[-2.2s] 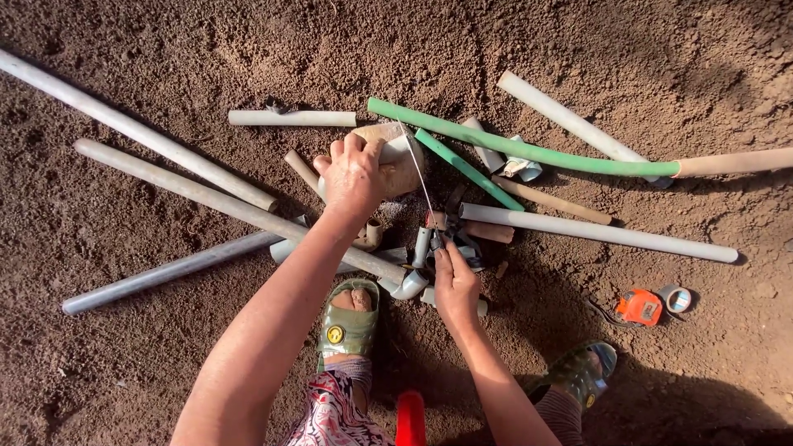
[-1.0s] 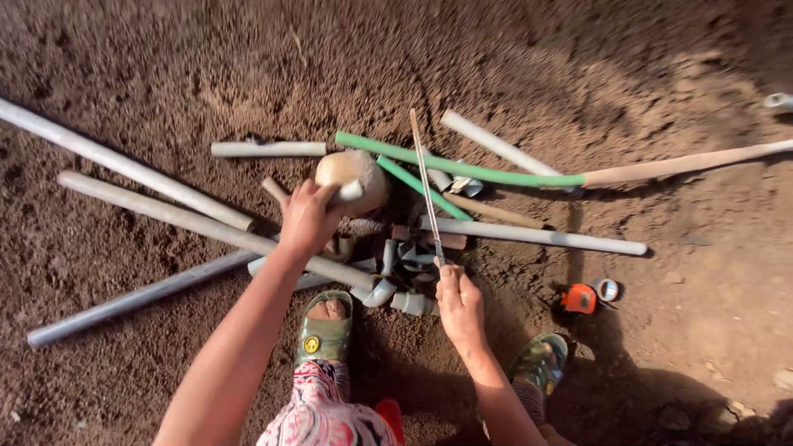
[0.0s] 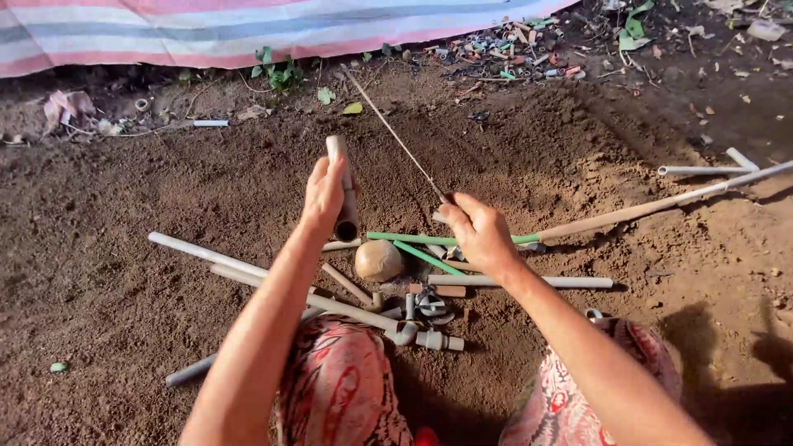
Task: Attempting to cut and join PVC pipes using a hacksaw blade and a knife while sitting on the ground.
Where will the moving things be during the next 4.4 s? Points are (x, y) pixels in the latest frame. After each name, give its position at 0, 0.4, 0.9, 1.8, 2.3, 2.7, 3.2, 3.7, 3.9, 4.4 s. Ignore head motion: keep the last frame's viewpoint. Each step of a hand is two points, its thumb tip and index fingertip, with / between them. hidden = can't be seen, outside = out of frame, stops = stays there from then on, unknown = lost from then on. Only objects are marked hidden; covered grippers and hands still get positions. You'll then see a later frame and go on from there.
hacksaw blade: (399, 140) (448, 129) (435, 154) (427, 180) (431, 176) (417, 154) (417, 170) (433, 176) stops
short grey PVC pipe with elbow: (343, 186) (383, 190) (384, 186) (391, 175) (396, 165) (406, 194) (387, 181) (405, 175) stops
left hand: (341, 152)/(348, 165) (409, 167)/(392, 156) (396, 167)/(388, 159) (411, 160)/(400, 155) (415, 168)/(401, 151) (420, 191)/(414, 184) (403, 179)/(389, 171) (421, 182)/(406, 167) (427, 181)/(413, 169) (429, 183)/(413, 163)
right hand: (442, 203)/(443, 197) (481, 206)/(475, 200) (475, 220)/(470, 199) (471, 238)/(470, 216) (470, 236)/(472, 214) (452, 216)/(451, 205) (455, 230)/(454, 219) (473, 242)/(475, 222) (479, 242)/(476, 229) (482, 238)/(473, 229)

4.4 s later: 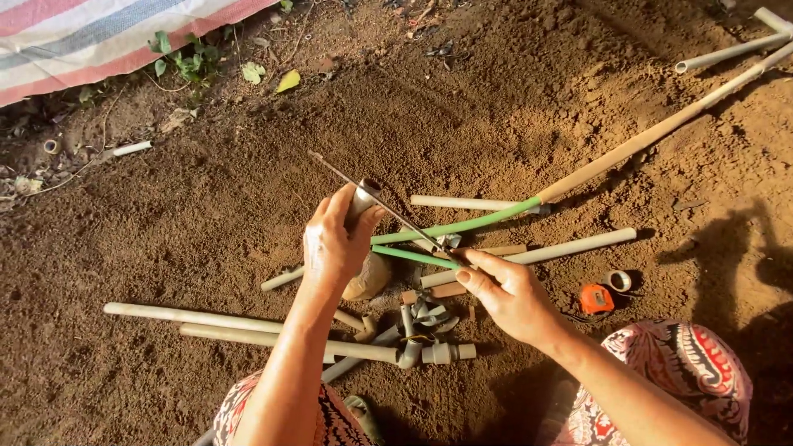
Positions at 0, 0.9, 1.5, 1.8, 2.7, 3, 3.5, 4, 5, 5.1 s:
hacksaw blade: (385, 207) (394, 213) (394, 209) (394, 209) (394, 213) (392, 202) (386, 205) (387, 206) (378, 185) (375, 185)
short grey PVC pipe with elbow: (356, 213) (358, 215) (369, 225) (367, 221) (354, 224) (385, 235) (357, 218) (364, 221) (389, 237) (389, 238)
left hand: (383, 209)/(358, 188) (381, 199)/(373, 206) (393, 209)/(385, 219) (391, 205)/(385, 214) (376, 200)/(368, 210) (413, 220)/(399, 223) (380, 201)/(366, 206) (386, 200)/(374, 213) (415, 226)/(395, 230) (416, 226)/(394, 232)
right hand: (464, 271)/(453, 254) (467, 276)/(458, 247) (468, 274)/(458, 244) (468, 274)/(461, 246) (477, 273)/(467, 248) (469, 267)/(462, 240) (468, 268)/(462, 244) (469, 268)/(461, 245) (449, 258)/(448, 236) (449, 253)/(448, 235)

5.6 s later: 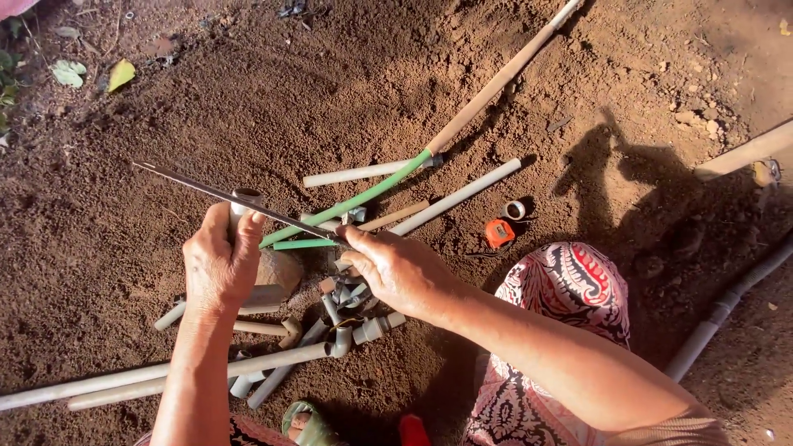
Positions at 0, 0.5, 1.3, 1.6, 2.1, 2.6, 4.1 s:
hacksaw blade: (240, 202) (268, 190) (287, 187) (278, 194) (277, 197) (270, 180) (275, 209)
short grey PVC pipe with elbow: (238, 235) (302, 242) (282, 222) (256, 222) (260, 220) (243, 218) (243, 221)
left hand: (260, 211)/(248, 226) (326, 227)/(309, 236) (309, 209)/(292, 208) (279, 209)/(267, 208) (284, 206)/(269, 205) (273, 206)/(243, 191) (264, 204)/(252, 201)
right hand: (351, 255)/(340, 228) (370, 241)/(360, 219) (386, 238)/(373, 212) (379, 242)/(370, 222) (375, 244)/(367, 221) (375, 250)/(370, 251) (369, 258)/(366, 236)

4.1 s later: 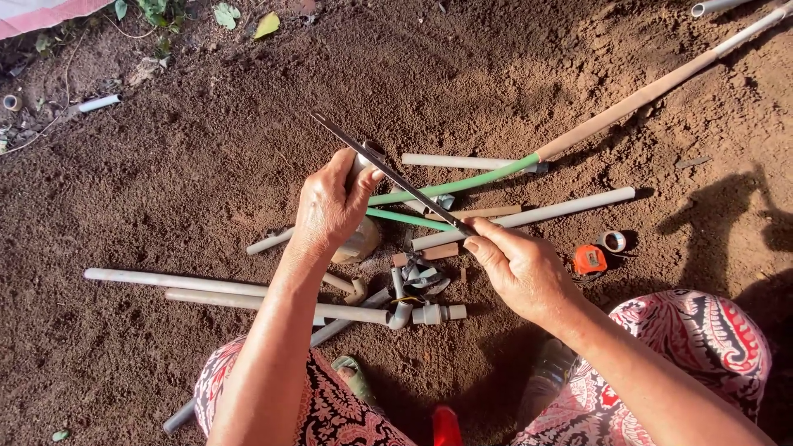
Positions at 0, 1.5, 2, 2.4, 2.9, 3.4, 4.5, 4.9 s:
hacksaw blade: (393, 175) (384, 174) (389, 175) (385, 161) (387, 162) (392, 162) (407, 170) (409, 177)
short grey PVC pipe with elbow: (356, 180) (350, 182) (350, 181) (369, 191) (371, 191) (376, 187) (381, 188) (382, 191)
left hand: (380, 168)/(367, 163) (363, 155)/(365, 167) (377, 162)/(368, 165) (393, 169)/(389, 175) (396, 172)/(389, 177) (399, 171)/(391, 176) (406, 177)/(391, 180) (410, 184)/(395, 181)
right hand: (472, 244)/(469, 222) (467, 245)/(463, 223) (465, 244)/(461, 221) (468, 242)/(462, 220) (464, 244)/(461, 221) (459, 248)/(460, 227) (458, 254)/(463, 236) (459, 266)/(463, 239)

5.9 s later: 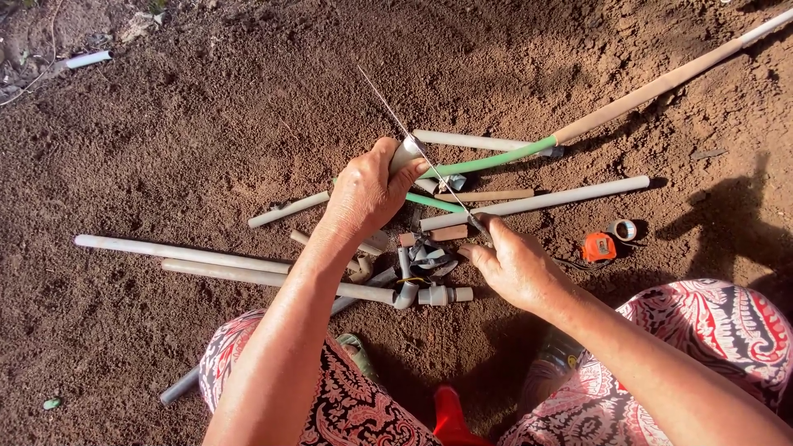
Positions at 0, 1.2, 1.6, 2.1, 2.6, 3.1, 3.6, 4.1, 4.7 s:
hacksaw blade: (423, 154) (407, 148) (402, 146) (411, 166) (404, 161) (391, 143) (397, 158) (398, 159) (417, 155)
short grey PVC pipe with elbow: (395, 168) (381, 161) (373, 155) (361, 157) (362, 154) (377, 168) (356, 165) (362, 164) (368, 158)
left hand: (426, 164)/(407, 160) (408, 149)/(390, 148) (403, 149)/(383, 145) (386, 146)/(373, 149) (389, 147)/(371, 150) (402, 168)/(378, 177) (386, 151)/(366, 157) (392, 153)/(373, 154) (390, 148)/(375, 151)
right hand: (476, 248)/(475, 224) (487, 224)/(475, 197) (486, 227)/(477, 196) (492, 239)/(475, 208) (485, 241)/(469, 210) (466, 227)/(451, 195) (477, 232)/(462, 206) (479, 235)/(467, 207) (488, 227)/(478, 202)

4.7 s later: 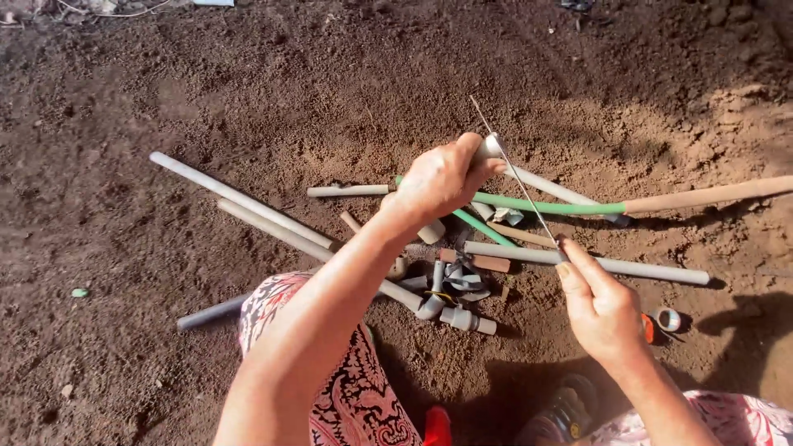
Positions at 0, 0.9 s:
hacksaw blade: (517, 178) (501, 244)
short grey PVC pipe with elbow: (471, 166) (446, 202)
left hand: (498, 164)/(479, 162) (471, 210)/(457, 191)
right hand: (568, 271)/(564, 243) (553, 291)/(553, 261)

